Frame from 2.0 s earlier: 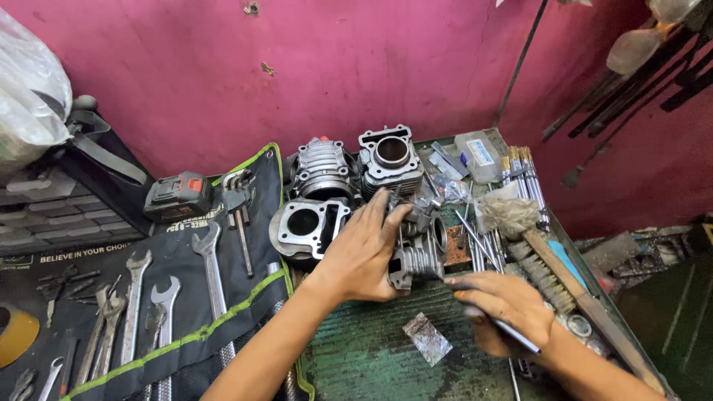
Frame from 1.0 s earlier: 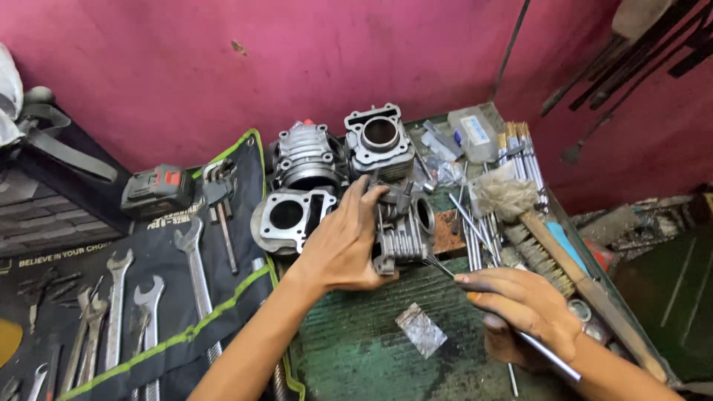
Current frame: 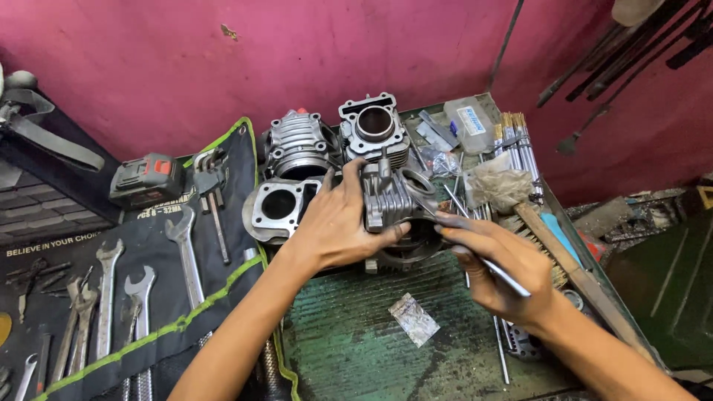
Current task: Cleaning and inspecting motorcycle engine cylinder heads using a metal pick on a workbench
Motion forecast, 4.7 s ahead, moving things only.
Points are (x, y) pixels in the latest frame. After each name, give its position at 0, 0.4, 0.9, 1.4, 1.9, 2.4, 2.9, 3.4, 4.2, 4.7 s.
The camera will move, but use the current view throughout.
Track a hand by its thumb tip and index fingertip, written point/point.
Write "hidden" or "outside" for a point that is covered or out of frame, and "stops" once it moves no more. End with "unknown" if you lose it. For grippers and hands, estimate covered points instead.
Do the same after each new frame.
thin metal scraping pick: (472, 247) (462, 250) (476, 243) (449, 257) (442, 264) (438, 255) (450, 257) (455, 248) (446, 237) (449, 257)
left hand: (400, 232)/(368, 165) (401, 240)/(364, 153) (402, 238)/(367, 154) (392, 233)/(359, 149) stops
right hand: (455, 248)/(441, 236) (448, 250)/(433, 242) (453, 241)/(442, 225) (439, 257)/(418, 242) (430, 264)/(414, 252) (427, 260)/(410, 242) (439, 260)/(424, 242) (439, 244)/(427, 231) (433, 242)/(424, 223) (440, 258)/(427, 239)

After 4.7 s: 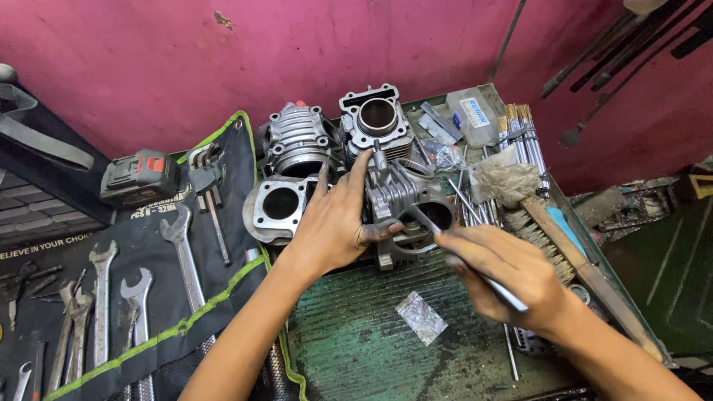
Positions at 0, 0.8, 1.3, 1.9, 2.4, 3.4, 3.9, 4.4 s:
thin metal scraping pick: (466, 260) (466, 250) (461, 259) (462, 278) (459, 246) (493, 253) (493, 251) (502, 250)
right hand: (455, 260)/(442, 241) (457, 255)/(442, 239) (453, 260)/(440, 241) (450, 278)/(437, 261) (456, 255)/(440, 240) (480, 252)/(468, 233) (479, 251)/(464, 232) (489, 247)/(478, 227)

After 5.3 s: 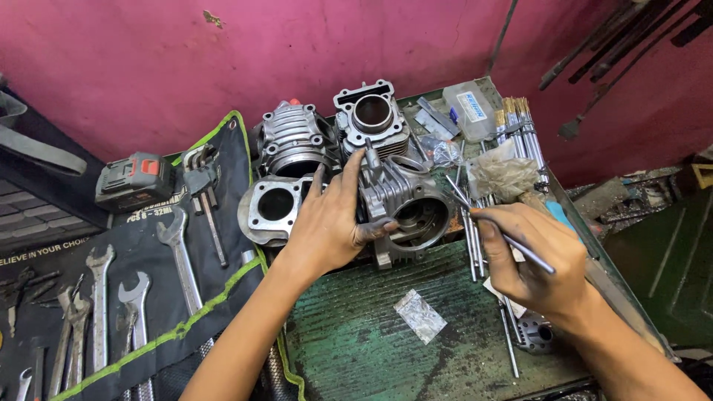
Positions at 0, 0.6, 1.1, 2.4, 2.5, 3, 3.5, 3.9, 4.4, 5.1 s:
thin metal scraping pick: (501, 233) (469, 250) (466, 250) (450, 264) (446, 269) (446, 262) (456, 259) (448, 260) (451, 257) (449, 254)
right hand: (486, 226)/(474, 216) (460, 246)/(446, 243) (455, 254)/(448, 237) (452, 262)/(438, 242) (440, 272)/(428, 248) (442, 268)/(430, 246) (451, 267)/(430, 239) (445, 267)/(424, 248) (449, 263)/(431, 240) (446, 262)/(425, 241)

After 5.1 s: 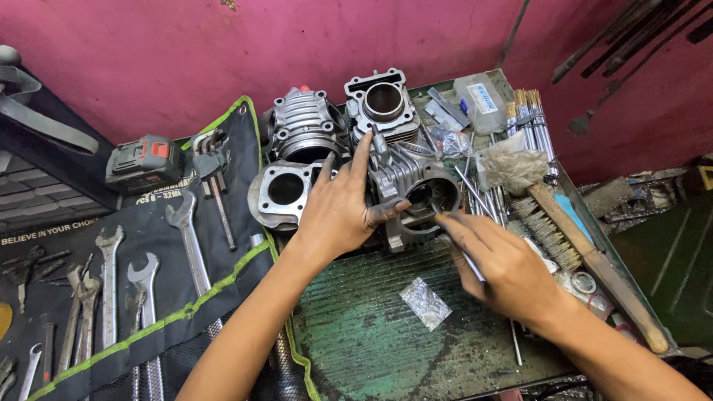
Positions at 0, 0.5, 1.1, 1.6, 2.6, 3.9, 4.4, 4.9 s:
thin metal scraping pick: (458, 242) (468, 238) (464, 236) (468, 235) (477, 229) (476, 230) (471, 246) (472, 245)
right hand: (454, 249)/(435, 228) (459, 242)/(445, 220) (461, 240)/(441, 213) (467, 241)/(446, 211) (471, 239)/(452, 207) (466, 236)/(450, 208) (460, 257)/(455, 225) (461, 249)/(456, 219)

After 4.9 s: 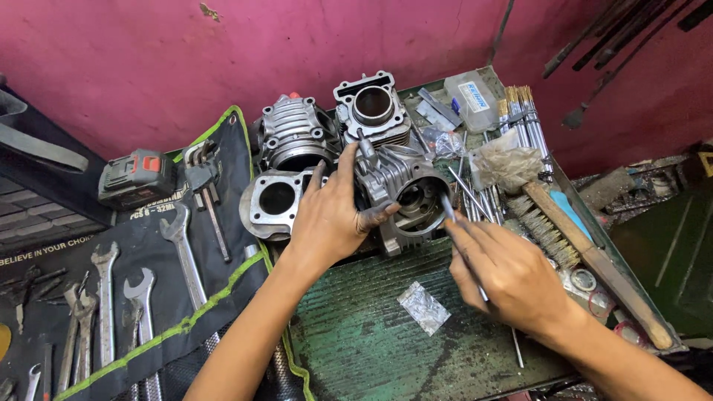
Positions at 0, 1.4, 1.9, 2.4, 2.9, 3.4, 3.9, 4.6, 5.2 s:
finned aluminium cylinder head: (402, 189) (404, 198) (408, 199) stops
thin metal scraping pick: (465, 247) (452, 281) (467, 271) (478, 268) (477, 248) (491, 247) (490, 254) (494, 234) (502, 239)
left hand: (399, 209)/(352, 142) (399, 229)/(359, 142) (404, 236)/(366, 145) (401, 241)/(368, 146) (405, 246)/(371, 146) (404, 241)/(367, 142) stops
right hand: (454, 252)/(448, 222) (435, 285)/(431, 260) (450, 272)/(445, 253) (460, 259)/(458, 250) (458, 246)/(454, 237) (472, 240)/(466, 232) (467, 254)/(459, 241) (465, 233)/(467, 226) (477, 226)/(479, 227)

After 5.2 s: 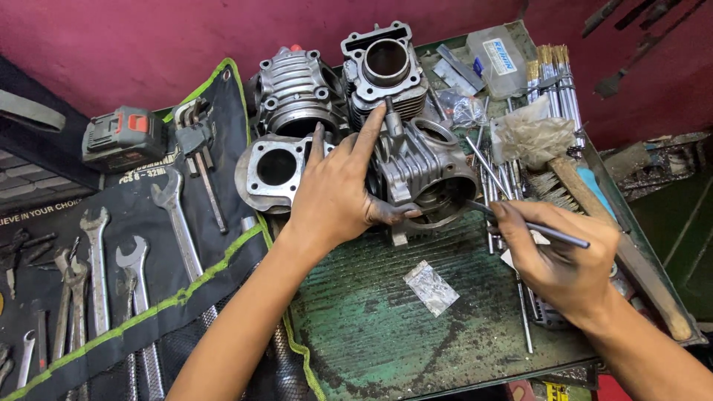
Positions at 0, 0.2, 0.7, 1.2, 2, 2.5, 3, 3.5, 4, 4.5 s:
thin metal scraping pick: (527, 224) (500, 232) (496, 233) (512, 236) (512, 219) (522, 224) (508, 225) (498, 238) (499, 224) (490, 238)
right hand: (499, 209)/(501, 209) (478, 232)/(470, 225) (470, 234)/(462, 219) (489, 231)/(484, 224) (488, 215)/(484, 204) (497, 219)/(490, 211) (487, 227)/(478, 217) (477, 234)/(473, 223) (476, 228)/(469, 214) (464, 243)/(466, 227)

